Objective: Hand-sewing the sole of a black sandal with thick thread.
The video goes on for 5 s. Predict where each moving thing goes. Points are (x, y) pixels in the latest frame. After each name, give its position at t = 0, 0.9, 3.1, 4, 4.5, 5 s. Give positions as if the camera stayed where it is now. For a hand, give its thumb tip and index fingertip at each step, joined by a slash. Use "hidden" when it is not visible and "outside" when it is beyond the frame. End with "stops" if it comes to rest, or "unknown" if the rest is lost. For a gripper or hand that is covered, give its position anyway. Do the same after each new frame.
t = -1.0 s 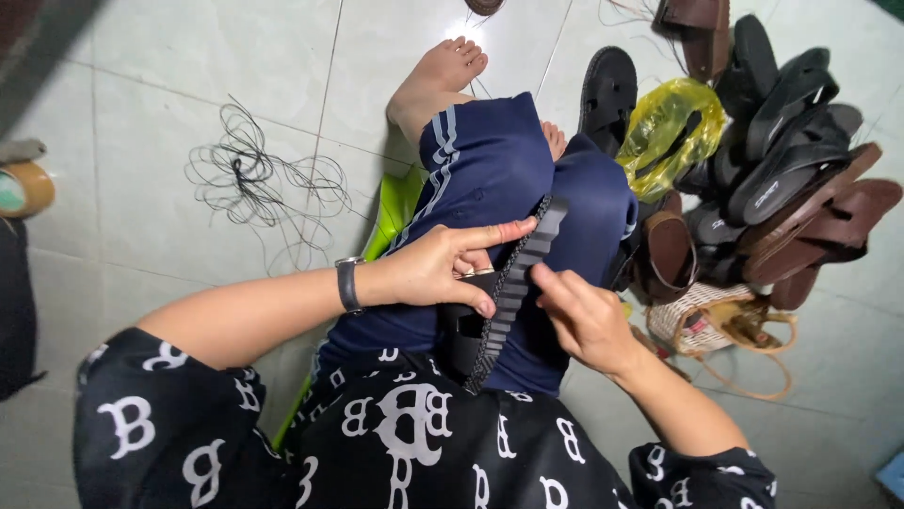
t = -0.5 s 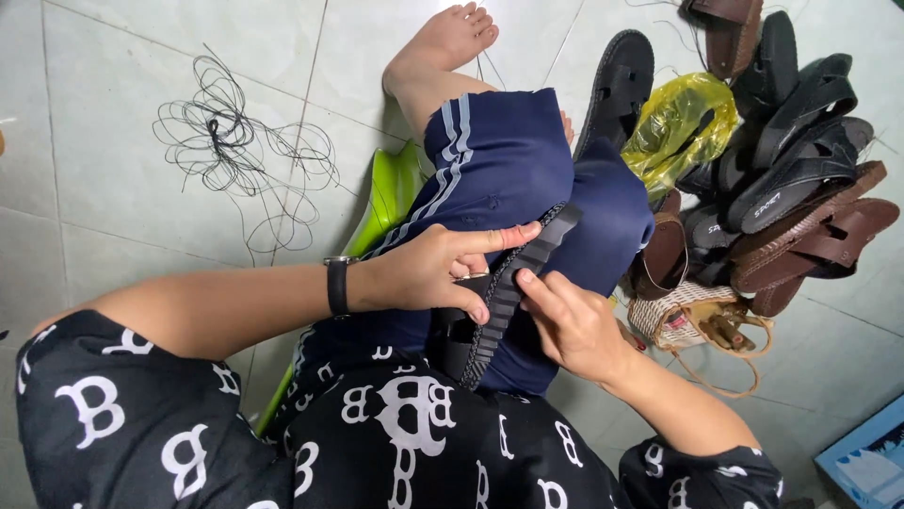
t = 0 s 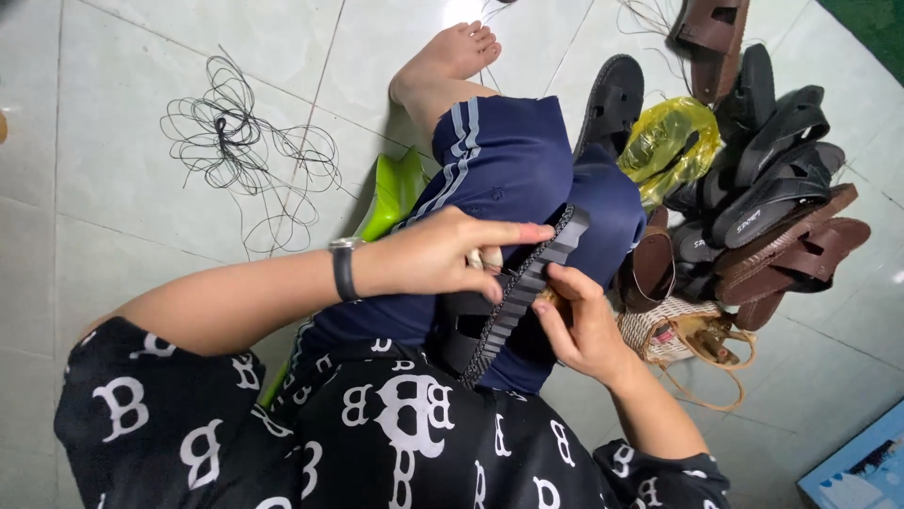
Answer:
black sandal with ridged sole: (514, 298) (519, 296) (530, 304) (530, 303) (520, 297) (541, 314)
wooden-handled sewing awl: (554, 297) hidden (825, 481) (821, 430) (819, 409) (602, 335)
left hand: (499, 300)/(542, 230) (501, 293)/(507, 249) (549, 317)/(571, 259) (552, 320)/(556, 238) (529, 304)/(531, 235) (557, 348)/(564, 254)
right hand: (542, 305)/(552, 271) (536, 299)/(548, 280) (835, 478)/(833, 453) (574, 317)/(592, 269) (849, 405)/(839, 411) (570, 313)/(581, 290)

